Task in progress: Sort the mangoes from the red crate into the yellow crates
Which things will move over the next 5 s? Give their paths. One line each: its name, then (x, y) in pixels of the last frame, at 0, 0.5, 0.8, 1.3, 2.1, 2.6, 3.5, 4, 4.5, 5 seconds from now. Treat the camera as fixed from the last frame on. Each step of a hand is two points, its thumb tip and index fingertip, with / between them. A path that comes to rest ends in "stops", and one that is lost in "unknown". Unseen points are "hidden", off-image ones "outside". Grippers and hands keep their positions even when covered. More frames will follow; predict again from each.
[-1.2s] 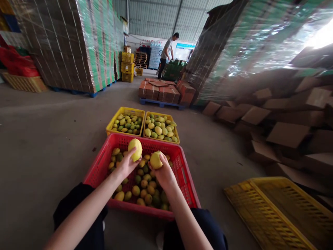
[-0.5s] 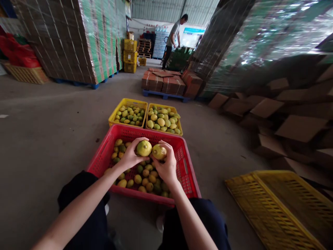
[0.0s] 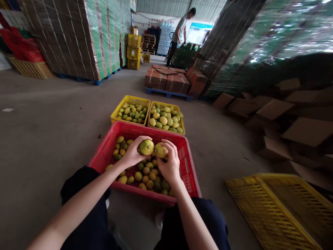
large yellow-green mango: (147, 147) (143, 145) (146, 145) (138, 151) (148, 157) (156, 154) (159, 157) (158, 158) (157, 155) (160, 155)
smaller yellow mango: (161, 151) (158, 153) (161, 152) (152, 149) (140, 144) (140, 148) (147, 152) (146, 153) (142, 148) (140, 145)
left hand: (152, 155)/(151, 141) (142, 136)/(146, 142) (143, 139)/(148, 140) (134, 138)/(144, 142) (135, 135)/(140, 137) (136, 140)/(140, 140) (140, 138)/(151, 146) (140, 142)/(152, 149) (140, 136)/(144, 141) (136, 136)/(138, 139)
right hand: (160, 154)/(159, 145) (161, 147)/(158, 145) (164, 143)/(159, 147) unknown

